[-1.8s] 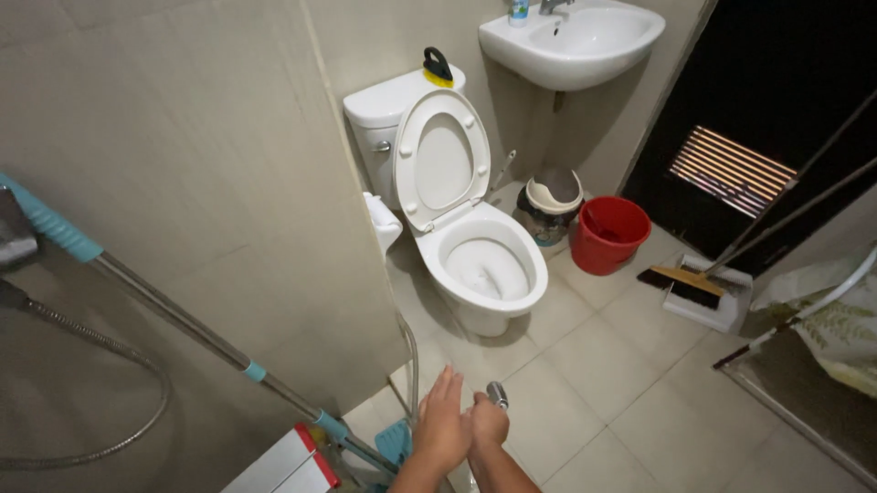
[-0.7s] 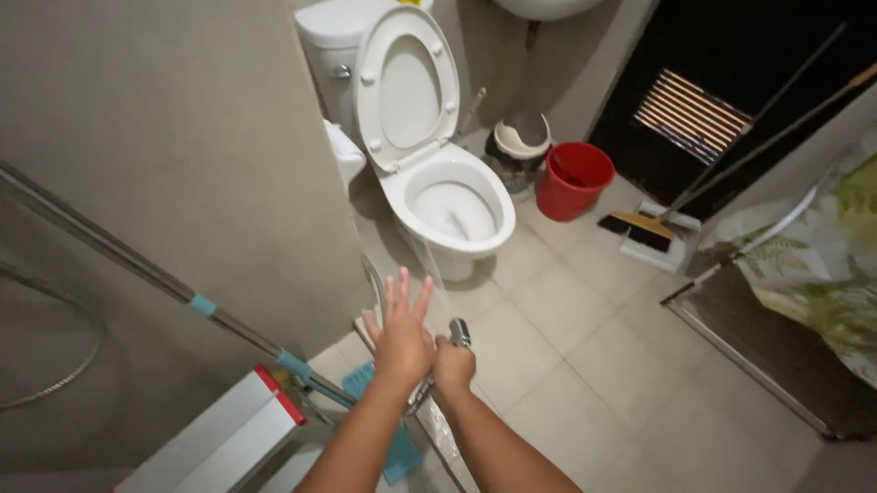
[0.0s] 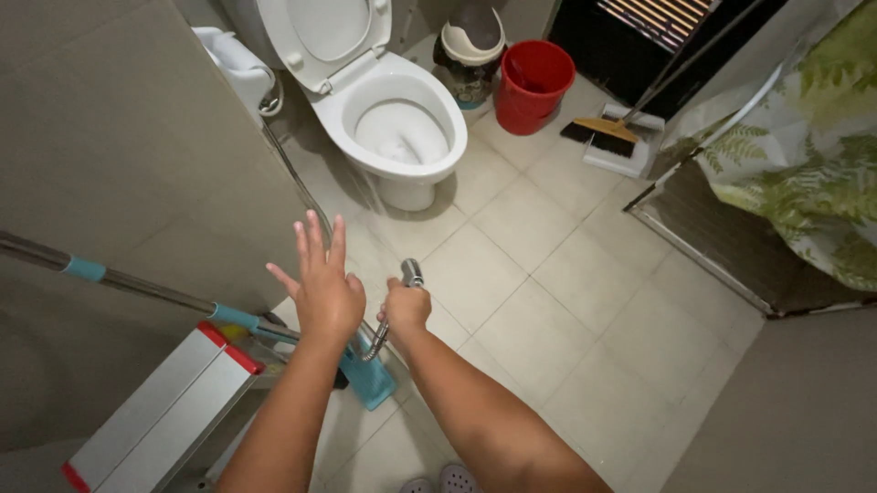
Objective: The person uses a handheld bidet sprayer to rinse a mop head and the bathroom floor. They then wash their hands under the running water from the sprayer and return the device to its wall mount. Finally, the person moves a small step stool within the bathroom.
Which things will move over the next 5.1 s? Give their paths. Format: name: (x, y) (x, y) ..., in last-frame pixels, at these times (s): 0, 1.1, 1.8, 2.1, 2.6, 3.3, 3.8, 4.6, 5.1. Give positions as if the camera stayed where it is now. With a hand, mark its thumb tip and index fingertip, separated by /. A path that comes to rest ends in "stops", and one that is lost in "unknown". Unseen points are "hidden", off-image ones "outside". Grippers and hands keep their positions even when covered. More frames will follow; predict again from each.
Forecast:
chrome handheld bidet sprayer: (411, 275) (444, 290) (395, 262) (398, 264) (395, 263) (477, 277) (490, 279) (512, 280) (526, 277)
left hand: (346, 283)/(338, 217) (335, 284)/(320, 225) (332, 281)/(320, 227) (332, 283)/(319, 228) (335, 281)/(323, 228) (414, 263)/(421, 206) (431, 261)/(445, 209) (457, 250)/(473, 202) (460, 242)/(475, 195)
right hand: (390, 276)/(389, 291) (428, 281)/(417, 297) (377, 264)/(382, 285) (380, 265)/(384, 284) (377, 267)/(383, 284) (456, 270)/(446, 288) (467, 269)/(459, 285) (493, 267)/(482, 281) (508, 260)/(495, 273)

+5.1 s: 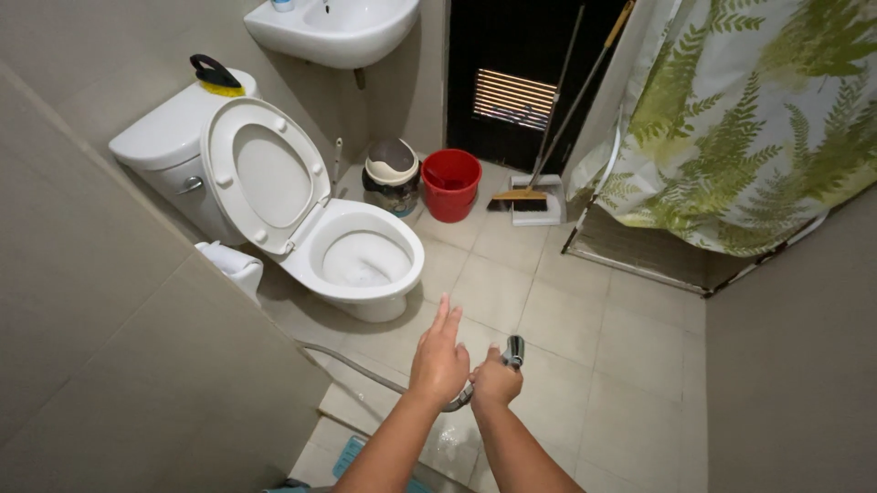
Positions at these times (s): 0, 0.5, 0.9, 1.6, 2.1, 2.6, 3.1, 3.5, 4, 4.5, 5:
chrome handheld bidet sprayer: (514, 353) (514, 359) (527, 372) (513, 356) (526, 358) (529, 356) (510, 352) (489, 344) (482, 323) (477, 315) (492, 322)
right hand: (495, 344)/(489, 358) (497, 348)/(489, 363) (510, 361)/(500, 374) (494, 348)/(489, 361) (508, 347)/(501, 362) (511, 344)/(502, 360) (490, 346)/(485, 359) (467, 345)/(466, 359) (461, 328)/(462, 339) (457, 323)/(460, 333) (473, 325)/(473, 341)

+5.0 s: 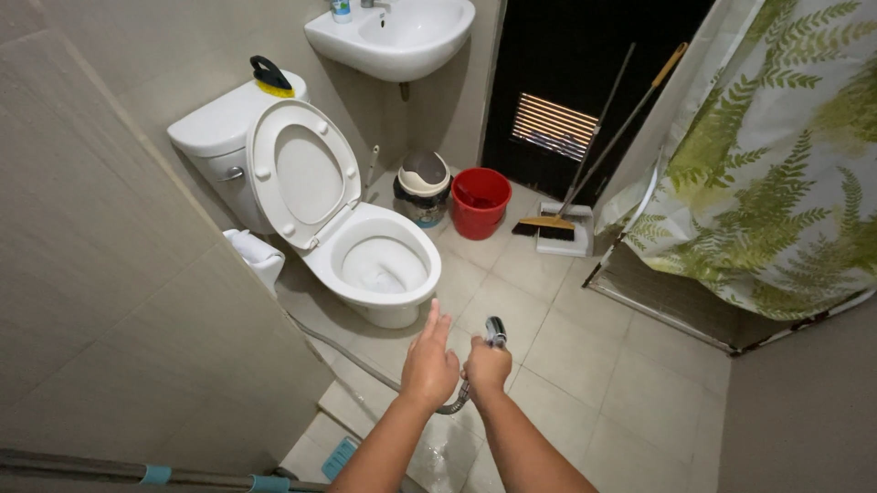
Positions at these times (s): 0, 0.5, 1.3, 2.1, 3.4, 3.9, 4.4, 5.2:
chrome handheld bidet sprayer: (495, 333) (516, 352) (507, 361) (522, 379) (518, 387) (519, 408) (511, 391) (499, 374)
left hand: (446, 355)/(447, 316) (445, 354)/(445, 315) (443, 357)/(444, 318) (437, 368)/(447, 328) (434, 393)/(457, 341) (437, 394)/(457, 340) (437, 393)/(453, 339) (436, 392)/(447, 335)
right hand: (476, 334)/(475, 349) (498, 350)/(491, 363) (489, 358)/(484, 371) (505, 370)/(494, 384) (497, 378)/(488, 390) (500, 395)/(489, 407) (494, 379)/(482, 393) (479, 366)/(469, 384)

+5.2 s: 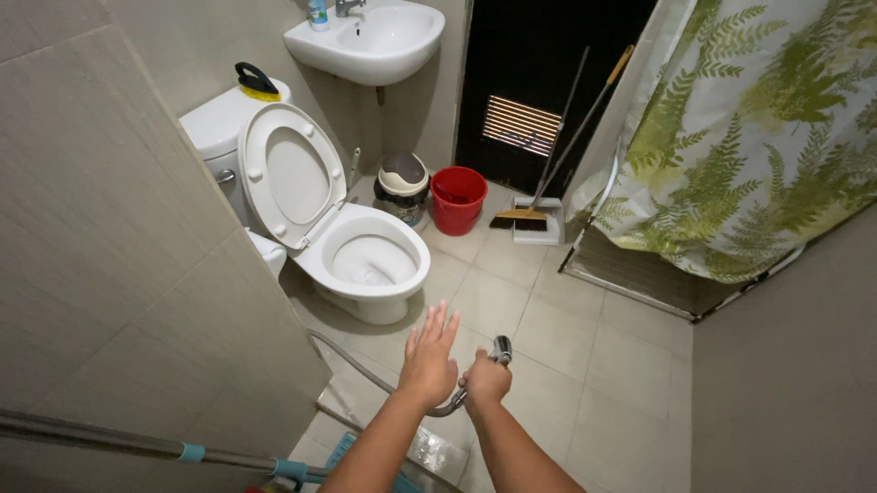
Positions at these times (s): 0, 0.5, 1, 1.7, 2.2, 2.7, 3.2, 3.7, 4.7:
chrome handheld bidet sprayer: (502, 352) (491, 351) (457, 329) (375, 285) (369, 240) (347, 229) (300, 178) (286, 133) (201, 88)
left hand: (448, 365)/(454, 312) (445, 364)/(448, 316) (427, 359)/(422, 321) (375, 315)/(359, 285) (367, 263)/(359, 243) (351, 258)/(342, 235) (311, 208)/(305, 197) (297, 147)/(292, 143) (215, 104)/(210, 108)
right hand: (482, 346)/(474, 363) (471, 348)/(471, 361) (430, 340)/(437, 345) (355, 292)/(363, 290) (352, 249)/(360, 240) (338, 244)/(347, 238) (303, 191)/(304, 178) (293, 142)/(289, 129) (211, 88)/(202, 78)

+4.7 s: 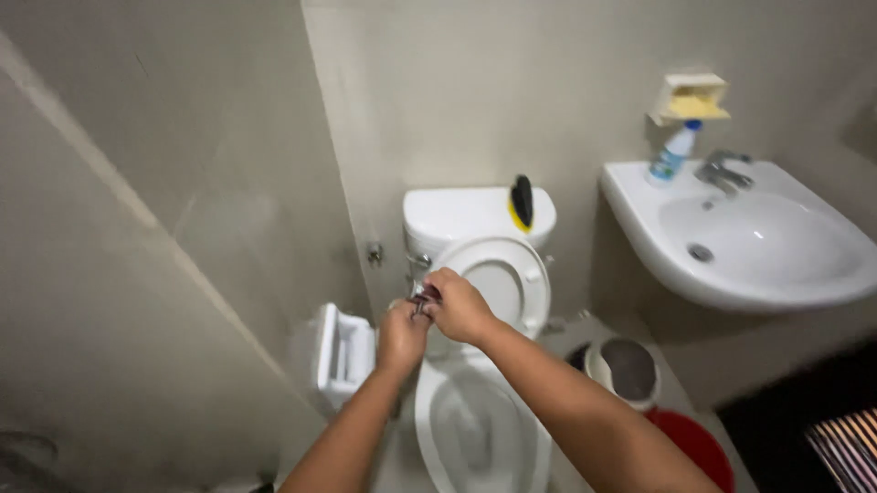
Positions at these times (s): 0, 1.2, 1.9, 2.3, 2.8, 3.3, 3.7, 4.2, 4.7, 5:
chrome handheld bidet sprayer: (422, 294) (348, 211) (350, 223) (353, 225) (355, 229) (354, 229) (372, 225) stops
left hand: (428, 312)/(423, 309) (375, 266)/(358, 258) (374, 260)/(357, 243) (378, 257)/(358, 244) (376, 260)/(359, 245) (367, 251)/(349, 230) (357, 232)/(337, 203) (362, 215)/(329, 189) (411, 225)/(384, 192) (443, 246)/(412, 204)
right hand: (428, 308)/(428, 290) (353, 206)/(343, 202) (356, 214)/(349, 214) (357, 214)/(356, 215) (359, 225)/(360, 224) (362, 225)/(362, 214) (352, 208)/(342, 189) (362, 214)/(346, 165) (431, 221)/(412, 176) (459, 231)/(446, 184)

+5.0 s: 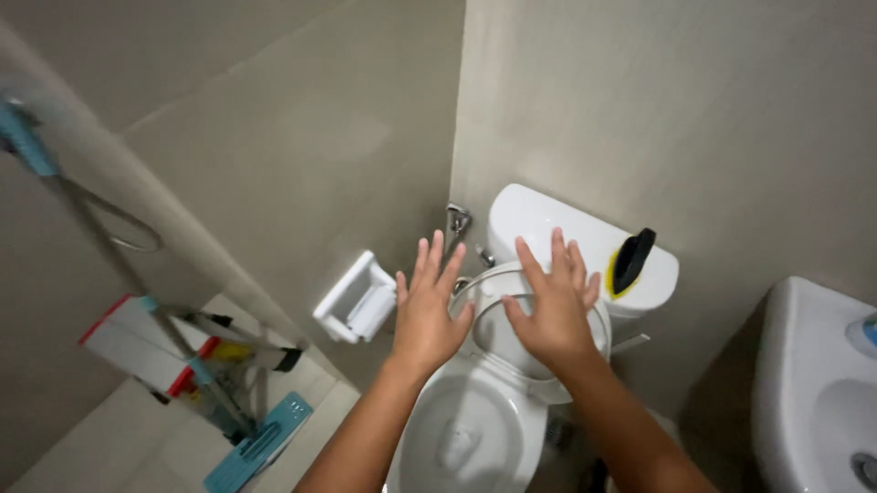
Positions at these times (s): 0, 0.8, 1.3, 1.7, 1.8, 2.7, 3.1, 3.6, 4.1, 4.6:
left hand: (471, 309)/(461, 245) (227, 480)/(210, 395) outside outside outside outside outside outside (87, 430)/(17, 428) (99, 402)/(51, 420)
right hand: (503, 303)/(518, 242) (305, 478)/(312, 404) outside outside outside outside outside (47, 426)/(38, 378) (101, 421)/(89, 369) (98, 428)/(93, 378)

